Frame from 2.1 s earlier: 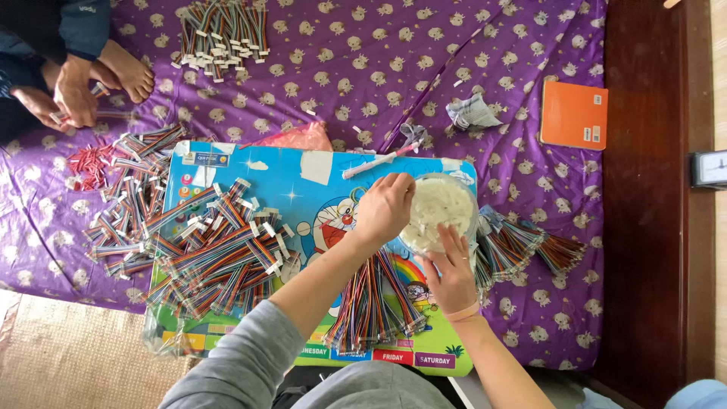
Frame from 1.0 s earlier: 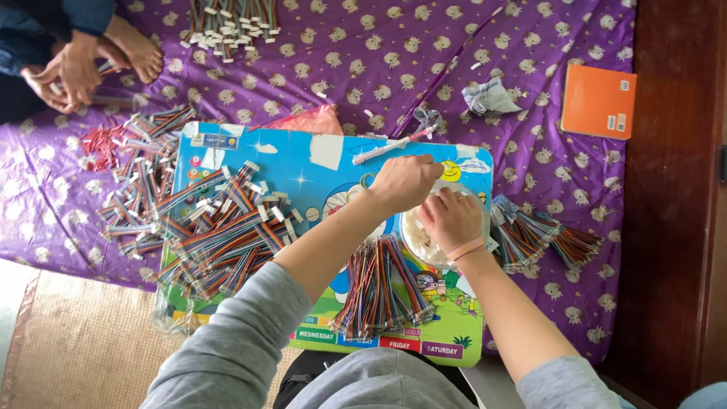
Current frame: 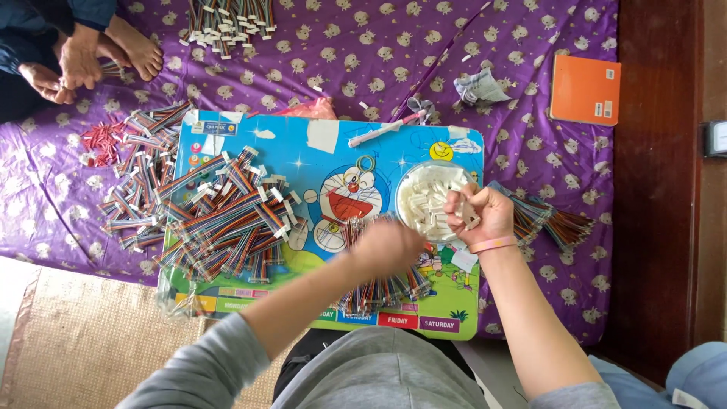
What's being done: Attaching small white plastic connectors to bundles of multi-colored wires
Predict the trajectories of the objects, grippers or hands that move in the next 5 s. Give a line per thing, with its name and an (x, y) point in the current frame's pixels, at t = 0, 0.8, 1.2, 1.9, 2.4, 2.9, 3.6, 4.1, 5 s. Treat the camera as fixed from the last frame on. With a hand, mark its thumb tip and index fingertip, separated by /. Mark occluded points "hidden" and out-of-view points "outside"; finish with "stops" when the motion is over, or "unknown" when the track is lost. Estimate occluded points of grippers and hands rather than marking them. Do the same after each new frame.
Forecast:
handful of white plastic connectors: (465, 211) hidden hidden (442, 281) hidden hidden (438, 301) (427, 323) (447, 271)
multi-colored wire ribbon: hidden (423, 284) (407, 233) (375, 219) (378, 262) (387, 251) (388, 238) (368, 264) (396, 270)
left hand: (408, 251)/(406, 253) (425, 266)/(455, 229) (427, 288)/(413, 306) (395, 239)/(402, 246) (364, 232)/(380, 241) (403, 279)/(412, 277) (398, 275)/(407, 283) (358, 222)/(372, 224) (407, 277)/(398, 290)
right hand: (471, 197)/(470, 199) (443, 261)/(452, 290) (433, 285)/(424, 288) (403, 278)/(414, 295) (404, 297)/(392, 293) (395, 306)/(441, 316) (395, 298)/(432, 318) (381, 322)/(416, 345) (413, 265)/(411, 271)

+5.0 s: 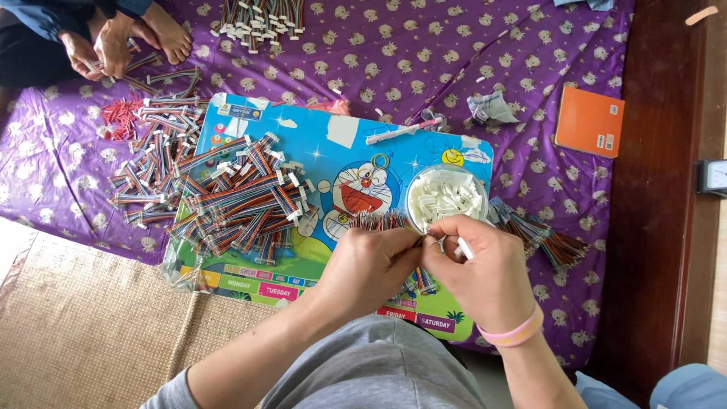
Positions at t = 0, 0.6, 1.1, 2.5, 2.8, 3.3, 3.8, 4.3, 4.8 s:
handful of white plastic connectors: (461, 248) (467, 244) (463, 262) (458, 263) hidden hidden hidden hidden (451, 284)
multi-colored wire ribbon: (413, 244) (393, 290) (389, 294) stops
left hand: (422, 252)/(413, 264) (430, 254)/(420, 272) (424, 259)/(417, 272) (415, 256)/(408, 267) (418, 261)/(410, 272) (419, 260)/(412, 273) (426, 263)/(418, 276) (431, 267)/(427, 275) (433, 264)/(431, 274)
right hand: (430, 240)/(427, 246) (422, 248)/(422, 231) (426, 239)/(413, 235) (427, 237)/(416, 234) (433, 243)/(419, 246) (434, 235)/(419, 243) (426, 240)/(411, 243) stops

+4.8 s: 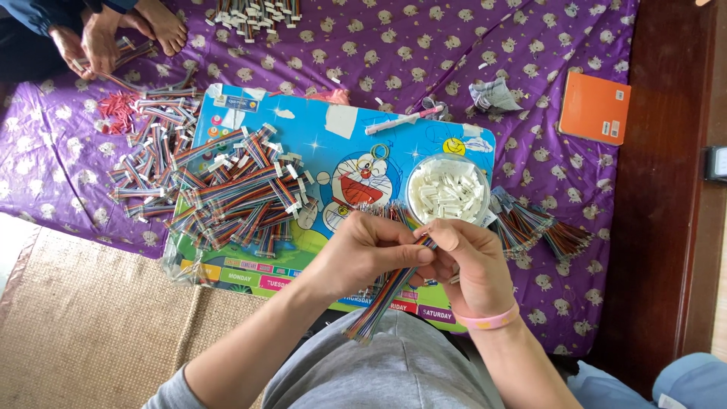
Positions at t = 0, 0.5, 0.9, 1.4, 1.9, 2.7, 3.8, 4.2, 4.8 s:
handful of white plastic connectors: (452, 276) (454, 274) (455, 272) (448, 262) (446, 283) (453, 289) (453, 279) (451, 284) (448, 273)
multi-colored wire ribbon: (390, 287) (376, 293) (398, 257) (390, 250) (363, 273) (346, 280) (345, 266) stops
small white plastic connector: hidden hidden hidden (441, 237) (413, 247) (411, 262) (410, 254) stops
left hand: (434, 256)/(432, 266) (431, 256)/(429, 266) (427, 236)/(424, 246) (406, 234)/(413, 244) (401, 259)/(407, 267) (389, 273)/(387, 285) (392, 264)/(397, 268) (393, 265)/(395, 270) (393, 273)/(395, 279)
right hand: (433, 226)/(415, 231) (419, 230)/(408, 233) (445, 211)/(418, 233) (444, 239)/(421, 217) (419, 256)/(412, 243) (419, 259)/(409, 253) (417, 256)/(403, 243) (415, 258)/(402, 244) (414, 265)/(405, 248)

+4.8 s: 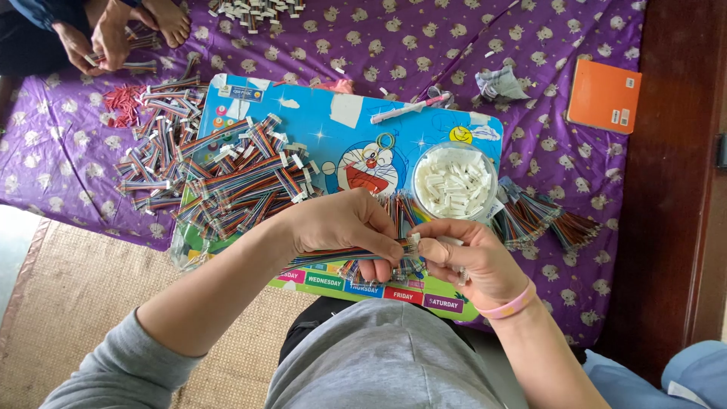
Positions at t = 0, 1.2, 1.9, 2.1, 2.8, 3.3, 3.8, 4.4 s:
left hand: (402, 256)/(403, 262) (401, 250)/(406, 255) (397, 237)/(404, 241) (397, 236)/(402, 243) (403, 238)/(409, 251) (390, 246)/(397, 262) (391, 247)/(384, 265) (392, 235)/(386, 258)
right hand: (422, 249)/(413, 233) (419, 248)/(414, 239) (421, 249)/(417, 241) (418, 251)/(414, 241) (421, 249)/(419, 241) (410, 259)/(408, 252) (419, 255)/(414, 244) (415, 247)/(411, 238)

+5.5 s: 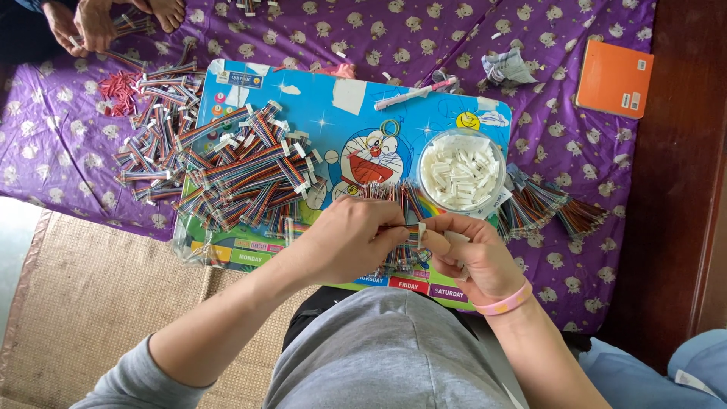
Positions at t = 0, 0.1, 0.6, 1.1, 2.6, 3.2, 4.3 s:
handful of white plastic connectors: (458, 252) (457, 250) (480, 245) hidden (456, 261) (468, 254) (457, 268)
multi-colored wire ribbon: (354, 233) (355, 233) (257, 173) (254, 170) hidden hidden hidden
multi-colored wire ribbon: hidden hidden (428, 226) (426, 225) (402, 203) (410, 177) (402, 192)
small white plastic connector: (421, 233) (420, 230) (310, 162) (306, 159) hidden hidden hidden
left hand: (403, 230)/(393, 242) (406, 229)/(395, 243) (313, 172)/(310, 156) (409, 247)/(385, 242) (408, 146)/(420, 150) (426, 217)/(424, 230) (403, 146)/(415, 154)
right hand: (425, 240)/(421, 230) (426, 238)/(419, 227) (463, 198)/(444, 211) (429, 260)/(447, 252) (420, 268)/(416, 264) (422, 244)/(430, 264) (411, 255)/(425, 283)

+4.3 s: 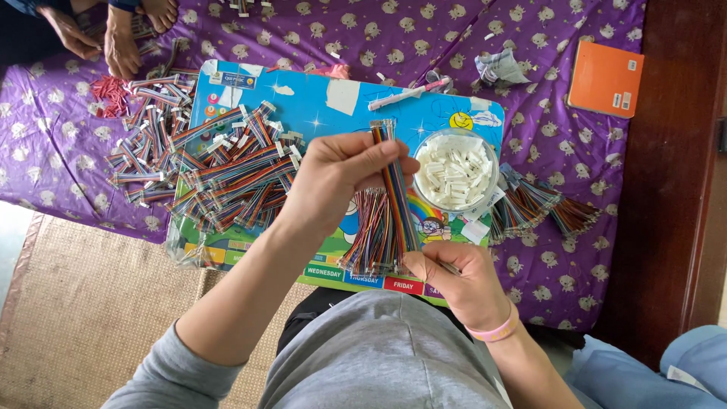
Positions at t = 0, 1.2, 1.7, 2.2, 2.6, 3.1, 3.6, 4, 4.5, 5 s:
handful of white plastic connectors: (451, 268) hidden hidden (465, 274) (463, 278) (458, 278) (447, 244) (444, 251) (449, 253) (463, 241)
multi-colored wire ribbon: (395, 193) (402, 266) (400, 267) (391, 266) (387, 257) (380, 259) (373, 255) (365, 270) (369, 250) (363, 235)
small white plastic connector: hidden hidden hidden hidden hidden hidden hidden (425, 231) (424, 218) (432, 215)
left hand: (395, 147)/(407, 155) (440, 226)/(442, 233) (444, 227)/(447, 238) (445, 235)/(448, 246) (432, 223)/(435, 229) (426, 226)/(431, 232) (413, 218)/(418, 224) (414, 257)/(413, 262) (415, 233)/(417, 239) (420, 231)/(423, 231)
right hand: (405, 256)/(419, 283) (437, 211)/(429, 205) (450, 207)/(441, 209) (451, 206)/(438, 218) (450, 210)/(437, 221) (454, 210)/(432, 215) (454, 219)/(434, 207) (428, 230)/(416, 208) (431, 227)/(422, 209) (441, 217)/(424, 208)

